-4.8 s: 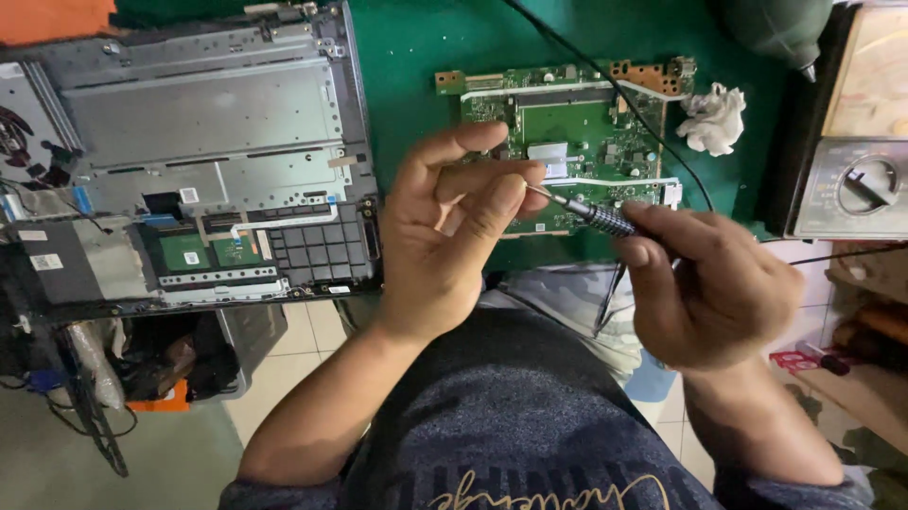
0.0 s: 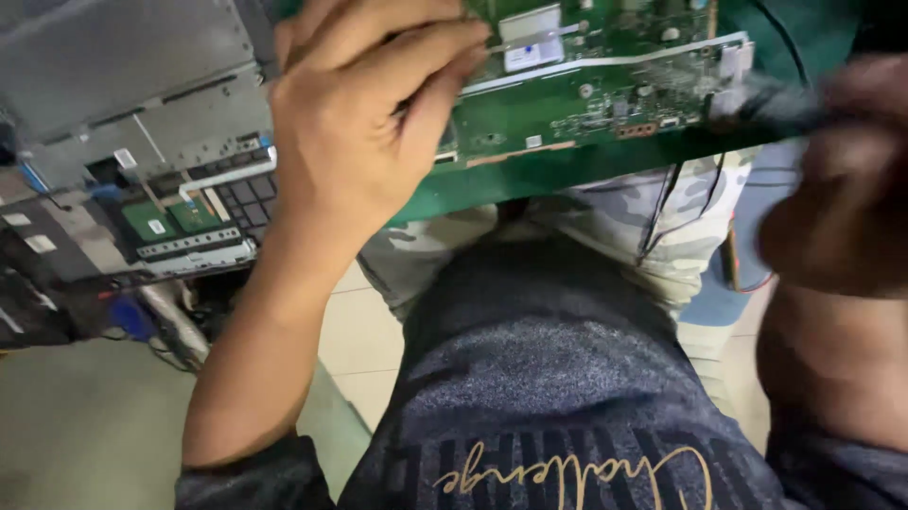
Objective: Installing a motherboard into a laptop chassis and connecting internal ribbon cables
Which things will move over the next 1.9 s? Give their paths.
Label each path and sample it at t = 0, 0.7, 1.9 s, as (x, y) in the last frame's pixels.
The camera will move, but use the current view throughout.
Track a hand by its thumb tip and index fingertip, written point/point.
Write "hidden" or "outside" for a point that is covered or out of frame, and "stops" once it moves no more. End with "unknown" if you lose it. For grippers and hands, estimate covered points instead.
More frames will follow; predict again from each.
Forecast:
precision screwdriver with red cap: (780, 102) (589, 283) hidden
left hand: (478, 42)/(480, 31) (460, 59)/(473, 39) (452, 38)/outside
right hand: (872, 132)/(820, 169) (584, 287)/(606, 268) unknown

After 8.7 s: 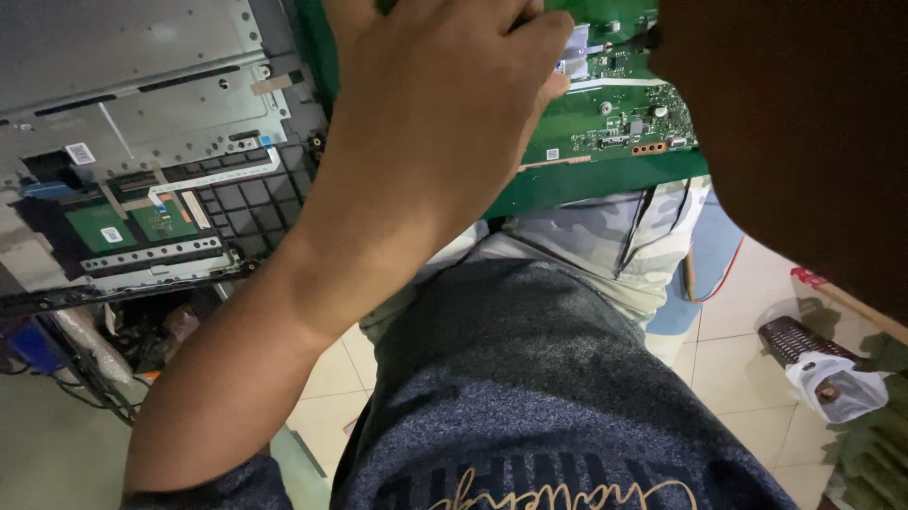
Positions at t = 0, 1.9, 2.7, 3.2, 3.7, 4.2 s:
green laptop motherboard: (603, 78) (603, 78) (555, 17) (527, 51) (510, 100) (487, 146)
left hand: (561, 75)/(534, 56) (454, 183)/(433, 79) (394, 199)/(327, 26) (418, 275)/(315, 135) (391, 332)/(263, 239) (360, 383)/(85, 197)

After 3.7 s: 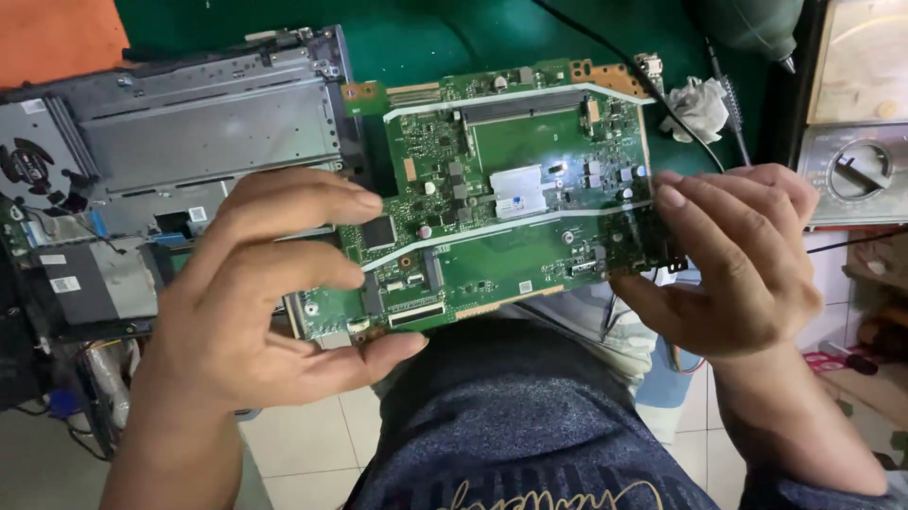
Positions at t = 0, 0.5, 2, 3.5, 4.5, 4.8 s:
green laptop motherboard: (504, 198) (489, 224) (443, 251) (438, 221) (393, 205) (425, 196)
precision screwdriver with red cap: (729, 106) (729, 106) (729, 106) (729, 106) (741, 120) (775, 200)
crumpled white tissue: (695, 109) (695, 109) (695, 109) (668, 144) (660, 151) (660, 151)
black cable: (645, 82) (645, 82) (731, 53) (614, 123) stops
left hand: (420, 344)/(354, 271) (400, 371)/(288, 239) (441, 305)/(437, 264) (441, 297)/(456, 317) (426, 285)/(415, 252) (461, 290)/(467, 258)
right hand: (609, 269)/(661, 199) (612, 305)/(627, 244) (760, 135)/(832, 76) (673, 157)/(694, 137) (752, 145)/(776, 150) (815, 236)/(809, 207)

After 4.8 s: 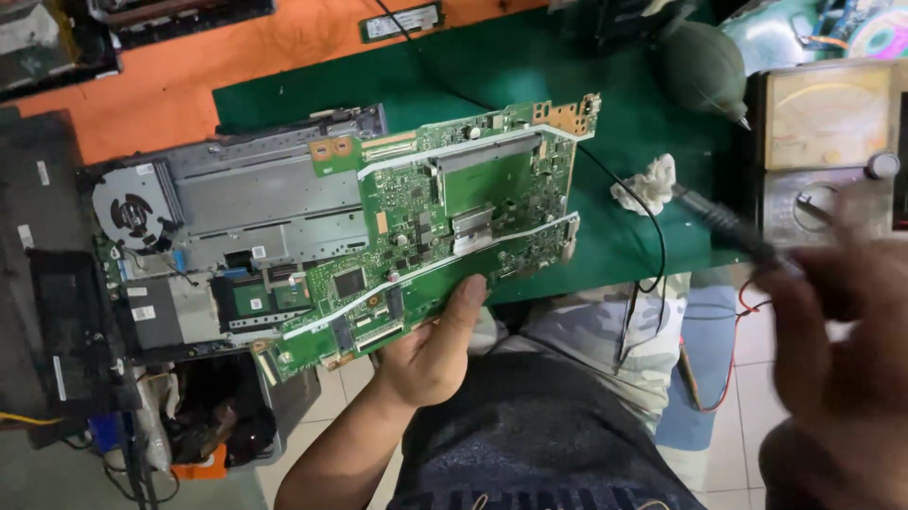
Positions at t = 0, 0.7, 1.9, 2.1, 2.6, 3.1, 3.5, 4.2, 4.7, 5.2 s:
green laptop motherboard: (447, 234) (467, 249) (429, 243) (446, 257) (553, 296) (541, 293) (447, 240) (448, 215) (483, 217) (488, 209)
precision screwdriver with red cap: (731, 227) (617, 277) (685, 191) (646, 155) (685, 135) stops
left hand: (478, 314)/(482, 286) (496, 308)/(503, 265) (451, 314)/(449, 290) (460, 317)/(453, 310) (519, 349)/(514, 354) (521, 366)/(522, 339) (355, 395)/(325, 318) (309, 294)/(298, 231) (335, 297)/(316, 238) (343, 287)/(322, 230)
right hand: (776, 257)/(764, 233) (670, 299)/(657, 281) (718, 227)/(711, 200) (674, 192)/(659, 157) (688, 328)/(663, 321) (639, 346)/(638, 282) (548, 231)/(547, 170) (575, 219)/(575, 177) (592, 232)/(587, 175) (598, 229)/(598, 167)

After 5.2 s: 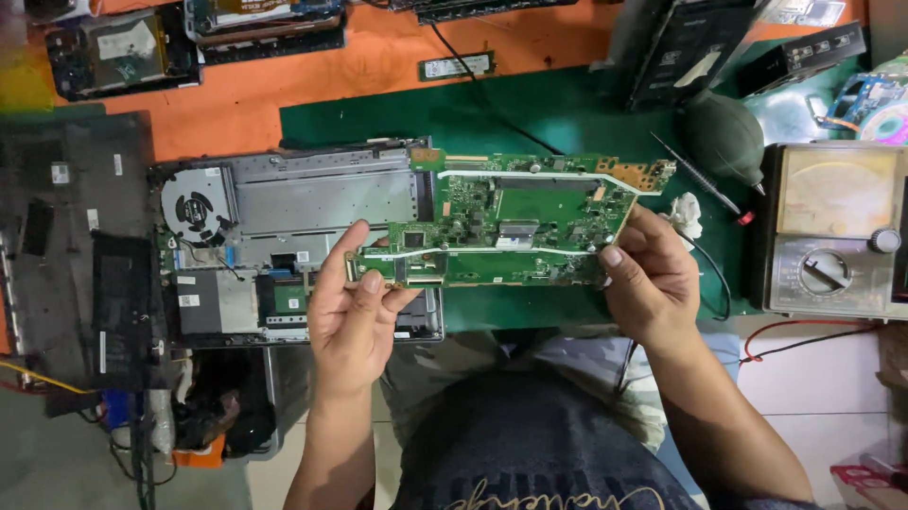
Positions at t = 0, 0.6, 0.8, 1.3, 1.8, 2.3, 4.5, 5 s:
green laptop motherboard: (511, 227) (499, 238) (532, 227) (663, 162) (651, 190) (542, 197) hidden (546, 197)
left hand: (371, 283)/(357, 230) (372, 313)/(360, 254) (310, 326)/(293, 271) (241, 395)/(254, 385) (430, 337)/(411, 310) (398, 338)/(396, 334) (222, 340)/(225, 327) (212, 396)/(212, 383)
right hand: (610, 255)/(615, 199) (599, 250)/(607, 200) (616, 242)/(617, 220) (749, 210)/(734, 191) (711, 244)/(714, 223) (601, 241)/(596, 203) unknown

